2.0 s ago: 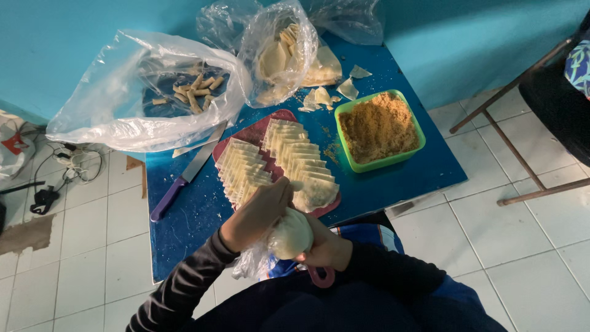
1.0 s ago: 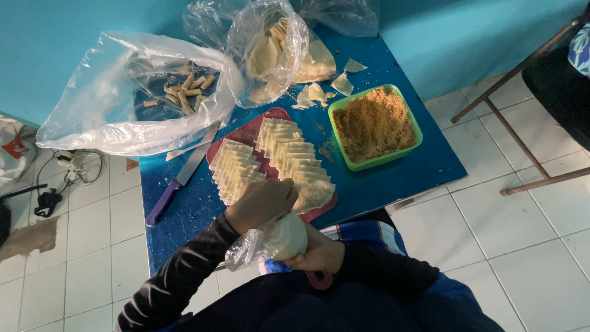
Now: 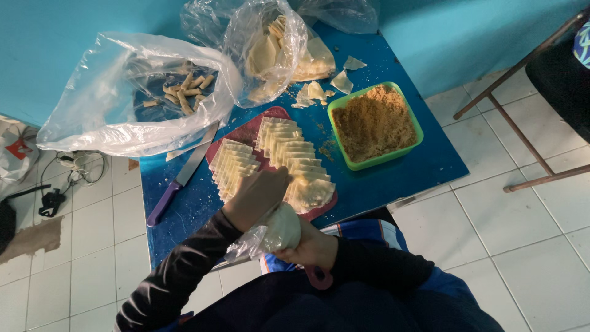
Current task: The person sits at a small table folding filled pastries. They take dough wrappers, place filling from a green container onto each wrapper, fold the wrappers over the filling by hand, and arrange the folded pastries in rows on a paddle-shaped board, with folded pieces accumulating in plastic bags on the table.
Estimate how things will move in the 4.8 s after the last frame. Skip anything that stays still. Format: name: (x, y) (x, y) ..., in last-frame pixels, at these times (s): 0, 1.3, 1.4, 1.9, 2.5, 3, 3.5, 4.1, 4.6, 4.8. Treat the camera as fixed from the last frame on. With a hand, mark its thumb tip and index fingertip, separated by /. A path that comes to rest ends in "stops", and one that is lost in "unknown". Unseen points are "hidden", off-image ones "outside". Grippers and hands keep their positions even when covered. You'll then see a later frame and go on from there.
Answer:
small clear piping bag of pale paste: (276, 230) (268, 211) (260, 213) (162, 238) (202, 208) (209, 203) (187, 215) stops
small white plastic spoon: (180, 152) (180, 152) (180, 152) (180, 152) (196, 139) (255, 144) (320, 166) (330, 163) (330, 170) (325, 167)
left hand: (292, 181)/(280, 181) (257, 154)/(255, 151) (241, 155)/(241, 155) (130, 207)/(156, 212) (210, 200)/(205, 185) (219, 196)/(191, 174) (231, 225)/(212, 208) (337, 211)/(332, 190) stops
right hand: (280, 205)/(261, 223) (269, 191)/(249, 202) (266, 193)/(243, 206) (266, 201)/(250, 190) (213, 129)/(209, 126) (299, 138)/(292, 131) (363, 165)/(345, 156) (370, 160)/(359, 153) (369, 162)/(349, 155) (365, 161)/(345, 152)

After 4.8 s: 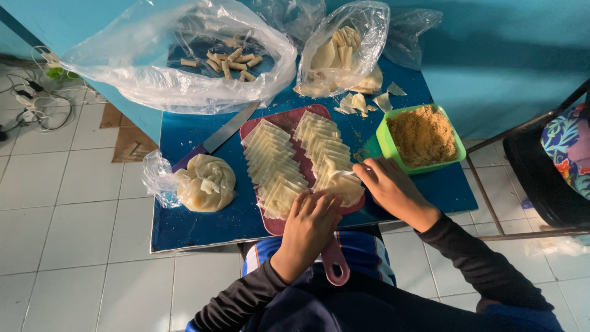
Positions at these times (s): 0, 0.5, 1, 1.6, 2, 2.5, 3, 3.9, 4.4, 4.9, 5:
small white plastic spoon: (346, 173) (340, 163) (336, 154) (332, 144) (329, 136) (328, 135) (322, 126) (317, 111) (322, 113) (326, 124) (328, 121)
left hand: (337, 218)/(340, 195) (338, 215)/(341, 196) (338, 217)/(341, 196) (337, 218)/(342, 196) (334, 213)/(341, 193) (318, 170)/(317, 149) (319, 169)/(316, 146) stops
right hand: (371, 180)/(357, 166) (365, 173)/(355, 159) (359, 166)/(350, 151) (356, 155)/(346, 142) (352, 146)/(343, 134) (351, 139)/(344, 132) (346, 132)/(338, 122) (338, 116)/(330, 106) (347, 123)/(338, 113) (351, 135)/(342, 124) (350, 132)/(341, 119)

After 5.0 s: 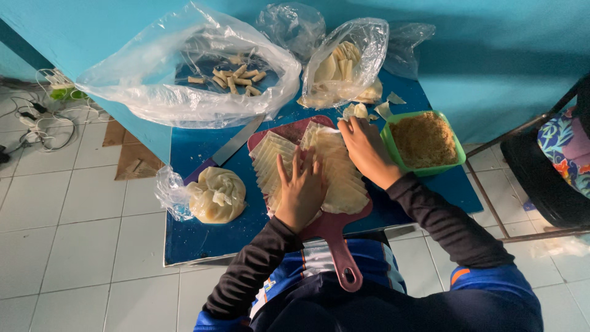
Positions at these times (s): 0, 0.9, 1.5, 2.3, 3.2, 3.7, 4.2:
small white plastic spoon: (332, 131) (325, 124) (334, 144) (346, 162) (342, 160) (350, 173) (345, 187)
left hand: (322, 178)/(318, 154) (322, 178)/(318, 154) (322, 179)/(316, 154) (317, 195)/(316, 176) (323, 209)/(325, 189) (324, 213)/(325, 189) (325, 219)/(333, 194)
right hand: (352, 140)/(343, 128) (348, 134)/(338, 124) (357, 153)/(349, 144) (369, 172)/(357, 161) (367, 170)/(356, 159) (375, 185)/(364, 174) (371, 200)/(357, 183)

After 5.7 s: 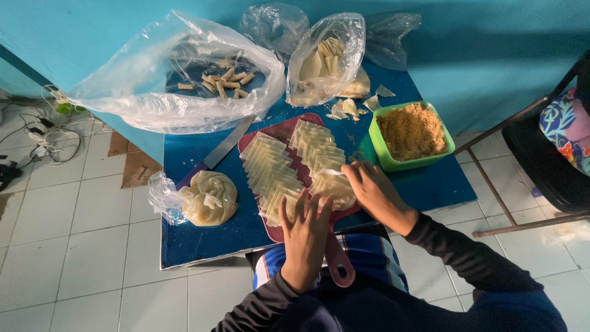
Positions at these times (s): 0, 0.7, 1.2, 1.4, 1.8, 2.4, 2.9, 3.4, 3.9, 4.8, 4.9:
small white plastic spoon: (334, 172) (295, 184) (304, 190) (303, 181) (288, 195) (290, 181) (289, 170) (293, 181) (288, 169) (284, 174) (283, 170)
left hand: (323, 220)/(327, 196) (316, 238)/(306, 210) (317, 239)/(306, 210) (316, 238)/(307, 211) (314, 237)/(307, 213) (307, 238)/(306, 209) stops
right hand: (357, 182)/(346, 167) (323, 189)/(309, 180) (329, 194)/(314, 186) (328, 189)/(313, 178) (315, 211)/(300, 195) (318, 193)/(302, 179) (317, 181)/(299, 166) (322, 185)/(305, 176) (314, 173)/(300, 166) (312, 174)/(293, 168) (309, 170)/(292, 164)

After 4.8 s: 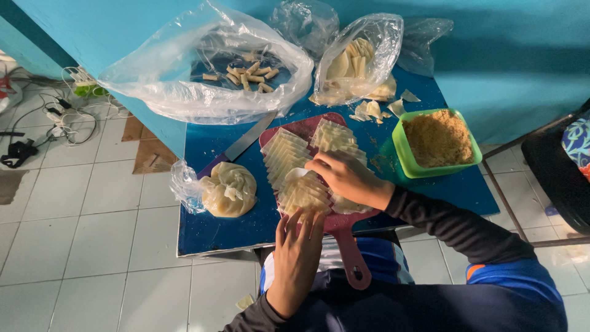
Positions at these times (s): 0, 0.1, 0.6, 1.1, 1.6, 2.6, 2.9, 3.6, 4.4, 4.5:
small white plastic spoon: (299, 172) (298, 168) (295, 153) (305, 146) (304, 158) (307, 171) (295, 158) (298, 138) (296, 148) (291, 156)
left hand: (316, 237)/(320, 210) (315, 236)/(320, 210) (300, 228)/(305, 205) (299, 224)/(304, 207) (298, 224)/(304, 208) (301, 224)/(305, 207) (302, 217)/(289, 187) (301, 213)/(283, 179) stops
right hand: (326, 174)/(309, 167) (324, 170)/(308, 163) (315, 154)/(306, 148) (326, 145)/(315, 143) (327, 156)/(314, 151) (332, 167)/(316, 161) (319, 159)/(306, 152) (323, 145)/(310, 136) (319, 150)/(307, 143) (315, 159)/(302, 149)

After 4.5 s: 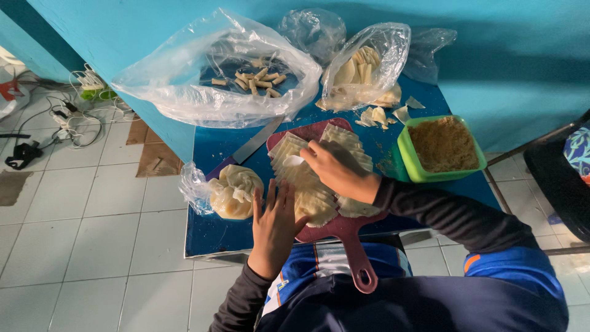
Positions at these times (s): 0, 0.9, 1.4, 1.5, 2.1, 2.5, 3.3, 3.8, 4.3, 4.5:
small white plastic spoon: (296, 160) (298, 139) (304, 152) (298, 156) (298, 136) (296, 129) (297, 130) (297, 124) (298, 135) (300, 124)
right hand: (320, 164)/(307, 154) (316, 142)/(310, 136) (323, 151)/(314, 145) (320, 158)/(309, 150) (320, 139)/(306, 131) (316, 134)/(308, 129) (316, 130)/(307, 126) (317, 130)/(309, 125) (318, 134)/(308, 130) (319, 126)/(312, 121)

